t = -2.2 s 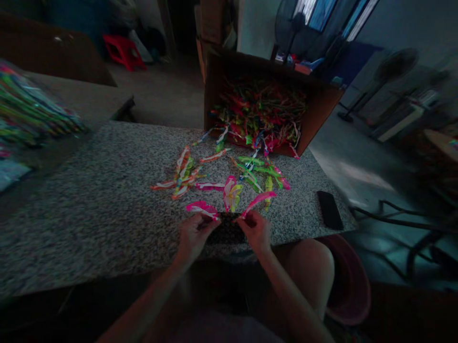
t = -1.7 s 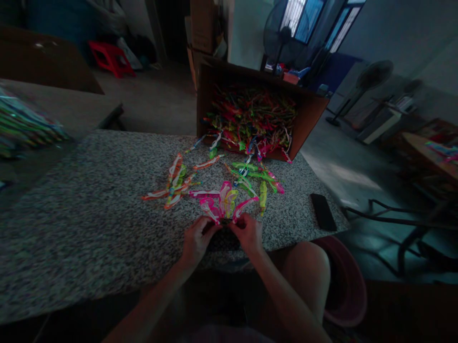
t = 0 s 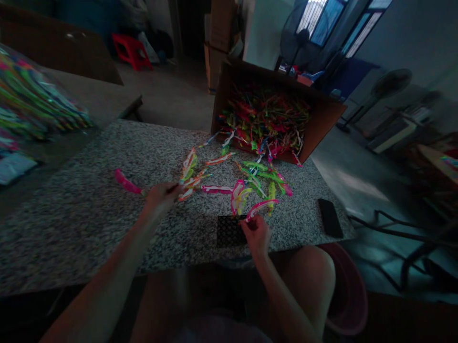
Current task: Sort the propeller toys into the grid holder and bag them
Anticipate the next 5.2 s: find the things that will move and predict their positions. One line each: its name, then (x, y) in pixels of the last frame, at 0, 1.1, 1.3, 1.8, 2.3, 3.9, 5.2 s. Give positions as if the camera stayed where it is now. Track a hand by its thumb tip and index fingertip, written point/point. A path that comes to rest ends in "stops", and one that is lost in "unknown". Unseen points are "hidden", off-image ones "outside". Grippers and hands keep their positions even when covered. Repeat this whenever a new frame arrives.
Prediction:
pink propeller toy: (260, 207) (243, 205) (242, 204) (241, 211) hidden hidden hidden
yellow propeller toy: (188, 172) (236, 201) (235, 201) (237, 194) stops
orange propeller toy: (192, 187) (192, 187) (192, 187) (192, 187) (236, 161) (249, 202) (249, 202)
blue propeller toy: (209, 141) (209, 141) (209, 141) (209, 141) hidden (235, 208) (235, 208)
left hand: (187, 187)/(184, 193) (230, 224)/(231, 224) (223, 221)/(226, 220) (198, 202)/(205, 203) unknown
right hand: (243, 220)/(246, 223) (234, 222)/(236, 223) (239, 225)/(238, 219) (209, 180)/(206, 172) (252, 176)/(249, 175) (263, 206)/(261, 203) (267, 203)/(271, 200)

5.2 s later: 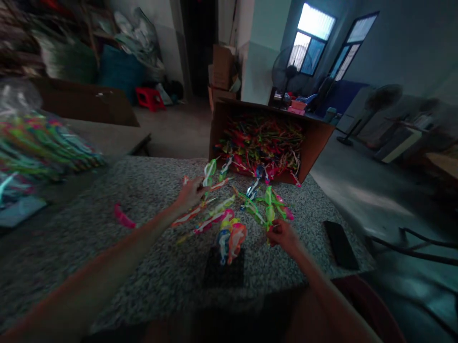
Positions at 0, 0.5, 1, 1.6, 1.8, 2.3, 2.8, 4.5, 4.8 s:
green propeller toy: hidden (196, 258) (226, 265) (224, 252) (226, 250) (225, 245) stops
green propeller toy: (270, 207) (261, 245) (240, 248) (237, 245) stops
pink propeller toy: hidden hidden hidden hidden hidden hidden hidden (217, 192) (181, 261)
blue propeller toy: hidden hidden hidden hidden hidden hidden hidden (280, 220) (265, 256)
right hand: (265, 231)/(270, 227) (240, 273)/(244, 270) (232, 274)/(234, 271) (231, 275)/(233, 271) (231, 274)/(233, 270) (235, 269)/(237, 260) (280, 190)/(279, 190) (266, 246)/(265, 247) (241, 279)/(246, 275)

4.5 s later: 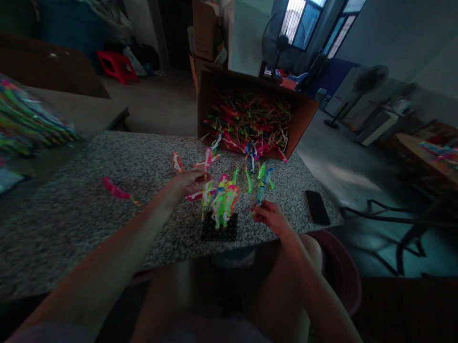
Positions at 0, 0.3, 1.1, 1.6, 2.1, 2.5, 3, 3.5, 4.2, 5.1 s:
pink propeller toy: (208, 161) (180, 217) (210, 221) (220, 224) (221, 234) stops
blue propeller toy: (266, 184) (252, 211) (240, 213) (224, 215) (226, 222) (226, 222) (226, 222) (226, 222) hidden hidden
yellow propeller toy: (206, 196) (206, 196) (206, 196) (206, 196) (206, 196) (208, 192) (200, 195) (206, 197) (215, 201) (215, 201)
yellow propeller toy: (259, 191) (259, 191) (259, 191) (259, 191) (259, 191) (261, 194) (258, 193) (238, 201) (242, 202) (242, 199)
orange propeller toy: (183, 187) (183, 187) (183, 187) (183, 187) (183, 187) (183, 187) (183, 187) (183, 187) (183, 187) (260, 189)
left hand: (202, 174)/(201, 178) (200, 235)/(197, 235) (209, 238)/(213, 233) (207, 243)/(214, 232) (203, 237)/(201, 229) (203, 213)/(201, 215) (210, 221)/(208, 222) unknown
right hand: (254, 207)/(253, 209) (233, 232)/(237, 230) (224, 234)/(230, 235) (223, 239)/(225, 236) (240, 231)/(242, 224) (263, 212)/(268, 212) (242, 212)/(242, 211) (232, 219)/(234, 218) (238, 222)/(232, 216) (249, 204)/(251, 205)

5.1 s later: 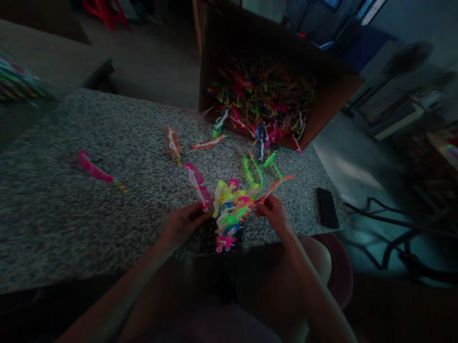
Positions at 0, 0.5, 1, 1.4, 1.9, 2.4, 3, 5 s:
pink propeller toy: (198, 186) (211, 200) (209, 199) (209, 199) (209, 199) (209, 199) hidden hidden
orange propeller toy: (274, 188) (251, 207) (248, 207) (248, 207) (248, 207) (248, 207) hidden hidden
green propeller toy: (247, 171) (247, 171) (247, 171) (245, 170) (176, 160) (169, 194) (215, 205) (206, 199)
blue propeller toy: (261, 148) (261, 148) (261, 148) (256, 134) (270, 156) (261, 200) (267, 202) (238, 211)
orange propeller toy: (174, 144) (174, 144) (174, 144) (174, 144) (174, 144) (174, 144) (174, 144) (175, 178)
green propeller toy: (276, 169) (276, 169) (276, 169) (276, 169) (276, 169) (276, 169) (276, 169) (284, 192)
right hand: (257, 201)/(258, 201) (240, 219)/(245, 218) (264, 184)/(263, 181) (255, 144)/(252, 145) (267, 171)/(267, 167) (267, 214)/(269, 214) (253, 227)/(258, 225) (281, 197)/(284, 202)

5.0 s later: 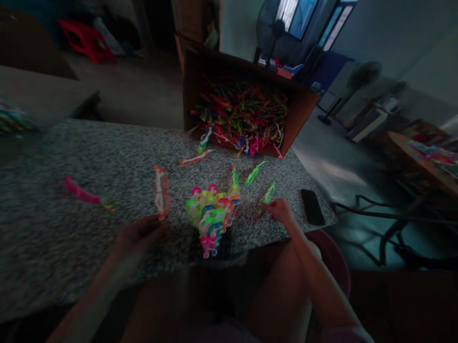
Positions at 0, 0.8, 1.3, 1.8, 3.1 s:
orange propeller toy: (162, 192) (190, 223) (192, 209) stops
green propeller toy: (268, 196) (236, 217) (234, 206) stops
green propeller toy: (235, 177) (235, 177) (235, 177) (230, 183) (146, 243)
orange propeller toy: (195, 158) (195, 158) (195, 158) (186, 162) (261, 231)
left hand: (173, 227)/(170, 223) (192, 239)/(194, 236) (177, 204)/(181, 200) (210, 161)/(205, 164) (169, 285)/(149, 260)
right hand: (267, 202)/(271, 206) (230, 237)/(230, 234) (249, 203)/(246, 200) (240, 173)/(236, 177) (230, 261)/(234, 254)

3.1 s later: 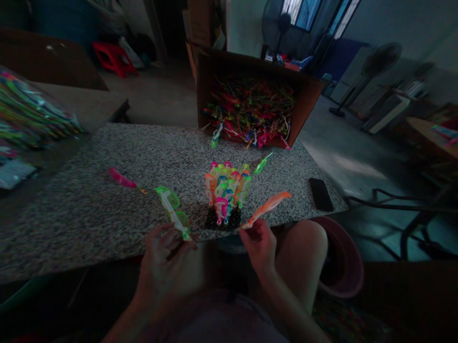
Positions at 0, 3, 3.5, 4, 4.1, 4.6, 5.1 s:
bunch of colorful propeller toys: hidden (243, 135) (235, 151) (236, 166) stops
blue propeller toy: hidden hidden hidden (264, 175) (270, 174) (251, 164) (222, 139)
left hand: (191, 244)/(175, 225) (234, 126)/(223, 116) (224, 153)/(221, 143) (197, 170)/(197, 174) (196, 168)/(197, 170) (244, 159)/(249, 155) (203, 146)/(201, 152)

